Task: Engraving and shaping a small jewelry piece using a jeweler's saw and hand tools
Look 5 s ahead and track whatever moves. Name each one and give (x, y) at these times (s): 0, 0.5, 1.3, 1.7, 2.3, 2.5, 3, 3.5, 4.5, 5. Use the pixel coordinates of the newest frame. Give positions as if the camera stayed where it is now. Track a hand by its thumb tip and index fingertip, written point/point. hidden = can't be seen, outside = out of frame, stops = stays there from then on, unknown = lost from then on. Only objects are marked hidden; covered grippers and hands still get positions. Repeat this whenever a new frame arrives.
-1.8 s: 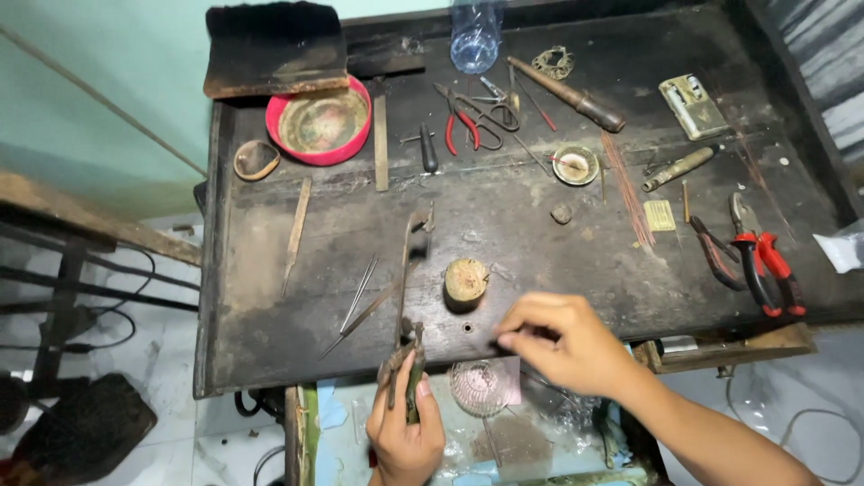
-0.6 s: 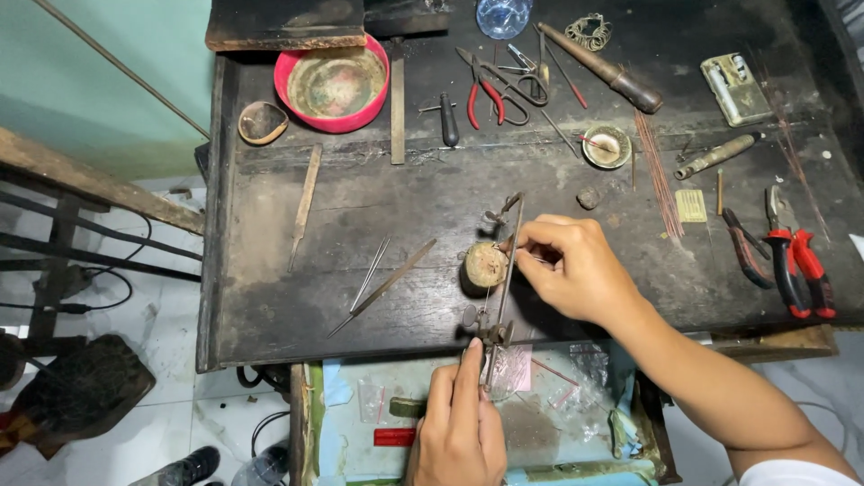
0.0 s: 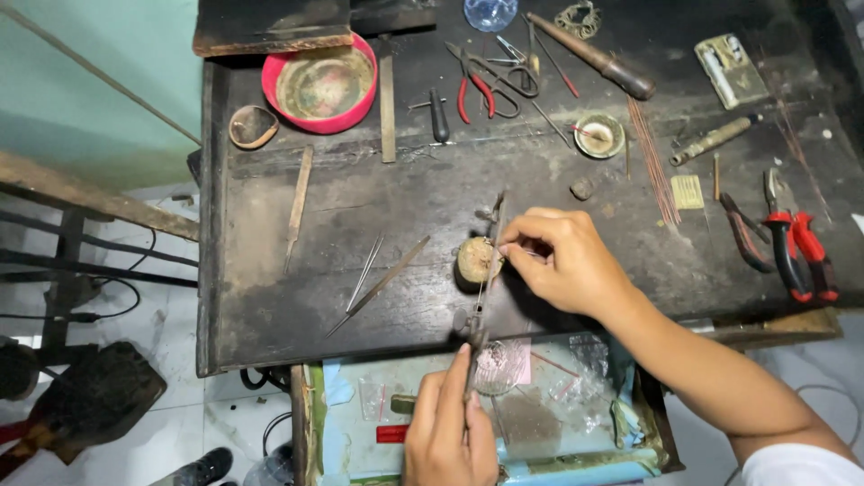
jeweler's saw: (483, 294) (490, 278) (495, 271) (496, 266) (487, 291) (488, 284) (495, 265) (496, 263) (486, 297) (490, 277)
small metal jewelry piece: (495, 246) (501, 261) stops
left hand: (470, 399)/(466, 346) (477, 363)/(474, 318) (481, 358)/(478, 312) (482, 356)/(479, 309) (479, 387)/(474, 334) (483, 371)/(479, 324) (486, 346)/(483, 301) (488, 348)/(483, 299) (475, 390)/(472, 337) (482, 360)/(478, 312)
right hand: (508, 246)/(504, 252) (514, 264)/(509, 265) stops

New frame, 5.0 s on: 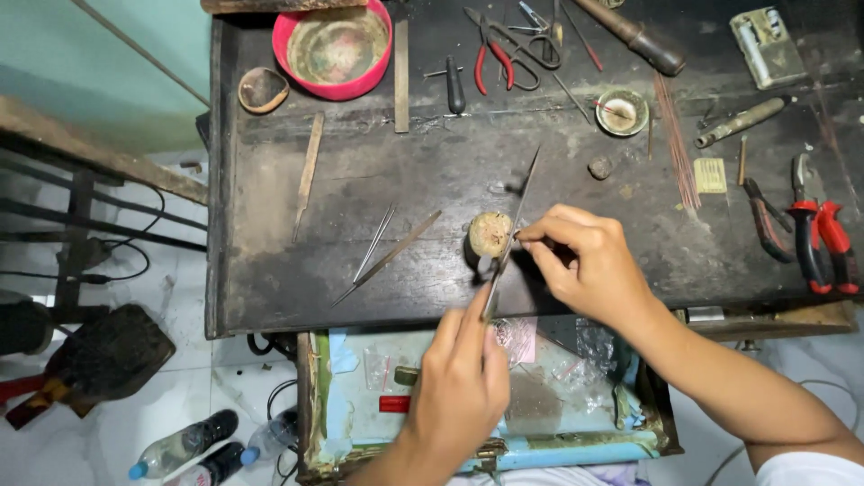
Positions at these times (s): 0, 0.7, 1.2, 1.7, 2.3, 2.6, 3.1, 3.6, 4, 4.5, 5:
jeweler's saw: (504, 251) (483, 280) (427, 268) (430, 268) (436, 267) (455, 295) (508, 274) (500, 259) stops
small metal jewelry piece: (514, 236) (524, 225) (511, 244) (499, 243) (516, 312) (541, 228) (513, 216) (510, 215) (510, 217) (510, 216) (515, 235)
left hand: (491, 335)/(489, 286) (468, 365)/(470, 328) (438, 348)/(428, 316) (441, 347)/(431, 316) (441, 346)/(433, 317) (462, 374)/(457, 349) (479, 375)/(478, 324) (482, 360)/(480, 308) (486, 360)/(483, 306) (489, 360)/(484, 308) (481, 347)/(479, 300)
right hand: (528, 239)/(523, 243) (544, 232)/(538, 231) (525, 255)/(517, 254) (508, 252)/(510, 252) (522, 321)/(531, 323) (561, 238)/(551, 242) (528, 223)/(530, 229) (523, 221)/(526, 224) (522, 220)/(527, 227) (522, 223)/(525, 228) (529, 239)/(525, 241)

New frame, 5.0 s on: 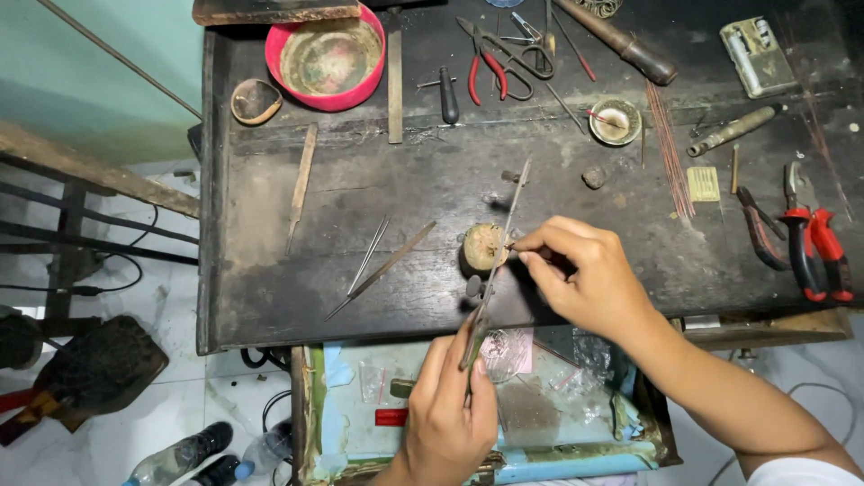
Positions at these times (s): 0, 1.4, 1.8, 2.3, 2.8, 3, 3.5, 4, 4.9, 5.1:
jeweler's saw: (494, 267) (493, 280) (492, 287) (492, 283) (496, 265) (497, 263) (498, 270) (493, 287) (491, 280) (499, 264)
left hand: (477, 363)/(475, 315) (476, 381)/(476, 330) (473, 391)/(475, 337) (481, 375)/(482, 325) (485, 353)/(486, 305) (488, 356)/(486, 305) (482, 370)/(482, 318) (479, 389)/(478, 335) (480, 377)/(480, 324) (485, 355)/(484, 306)

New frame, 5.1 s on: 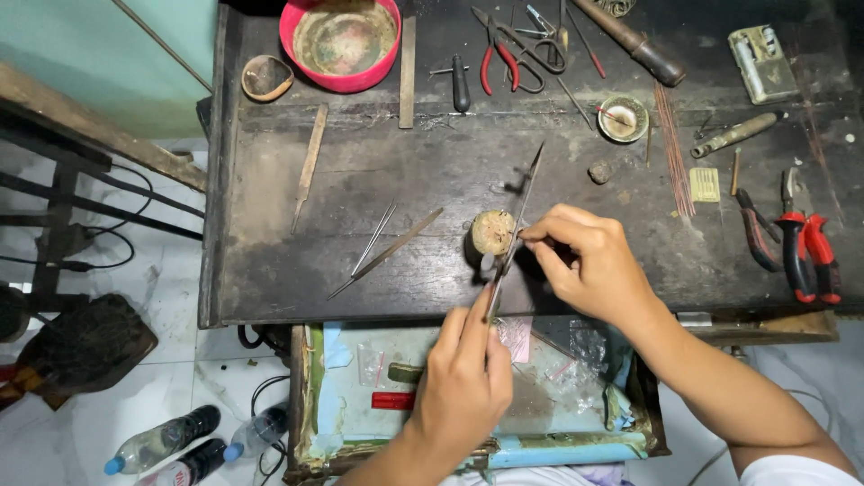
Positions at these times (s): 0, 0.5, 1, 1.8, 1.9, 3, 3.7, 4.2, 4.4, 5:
jeweler's saw: (509, 246) (501, 264) (494, 273) (498, 273) (499, 272) (507, 268) (508, 262) (504, 260) (504, 253) (493, 265)
small metal jewelry piece: (517, 235) (520, 233) (539, 225) (511, 246) (510, 247) (539, 224) (514, 213) (513, 214) (514, 214) (518, 227)
left hand: (492, 333)/(493, 285) (484, 358)/(486, 310) (477, 357)/(484, 313) (481, 356)/(488, 313) (481, 356)/(487, 312) (483, 371)/(481, 328) (473, 362)/(481, 310) (477, 361)/(480, 308) (480, 354)/(481, 303) (471, 364)/(472, 314)
right hand: (532, 240)/(527, 241) (532, 237)/(528, 239) (563, 231)/(547, 227) (512, 254)/(514, 251) (511, 250)/(514, 252) (558, 230)/(546, 230) (527, 221)/(529, 223) (527, 220)/(526, 223) (526, 221)/(526, 223) (529, 231)/(524, 230)

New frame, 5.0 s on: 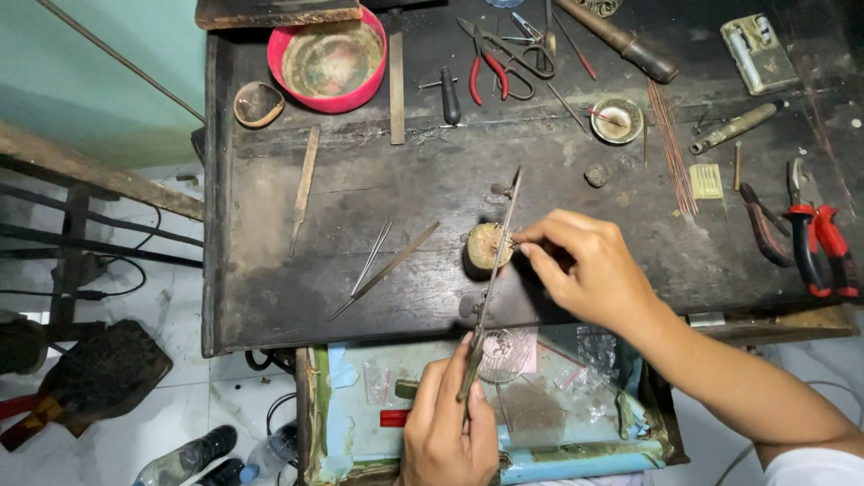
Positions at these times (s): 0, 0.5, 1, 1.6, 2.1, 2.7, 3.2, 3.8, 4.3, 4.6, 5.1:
jeweler's saw: (489, 283) (501, 262) (504, 259) (505, 256) (508, 245) (502, 258) (506, 251) (499, 270) (499, 275) (507, 244) (501, 258)
left hand: (472, 386)/(469, 336) (483, 352)/(481, 306) (486, 348)/(484, 302) (491, 343)/(486, 298) (493, 339)/(489, 291) (490, 353)/(487, 305) (492, 343)/(490, 293) (487, 369)/(484, 317) (483, 376)/(482, 324) (491, 334)/(489, 287) (488, 353)/(485, 305)

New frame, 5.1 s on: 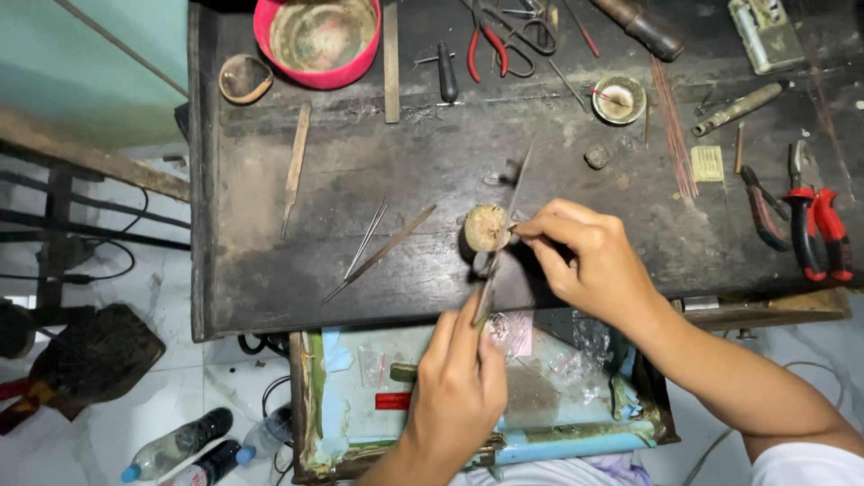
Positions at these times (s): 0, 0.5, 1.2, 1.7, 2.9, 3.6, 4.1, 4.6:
jeweler's saw: (499, 239) (494, 258) (433, 261) (432, 261) (432, 258) (505, 267) (497, 259) (498, 251)
small metal jewelry piece: (510, 229) (511, 229) (519, 218) (513, 219) (528, 280) (501, 206) stops
left hand: (485, 335)/(483, 286) (479, 356)/(479, 304) (441, 343)/(430, 313) (444, 342)/(431, 309) (445, 341)/(432, 310) (469, 373)/(475, 324) (479, 367)/(477, 313) (486, 358)/(481, 302)
right hand: (530, 236)/(519, 235) (530, 236)/(517, 233) (544, 224)/(530, 219) (522, 226)/(518, 218) (540, 284)/(537, 286) (526, 210)/(512, 213) (519, 212)/(524, 217) (519, 212)/(527, 220)

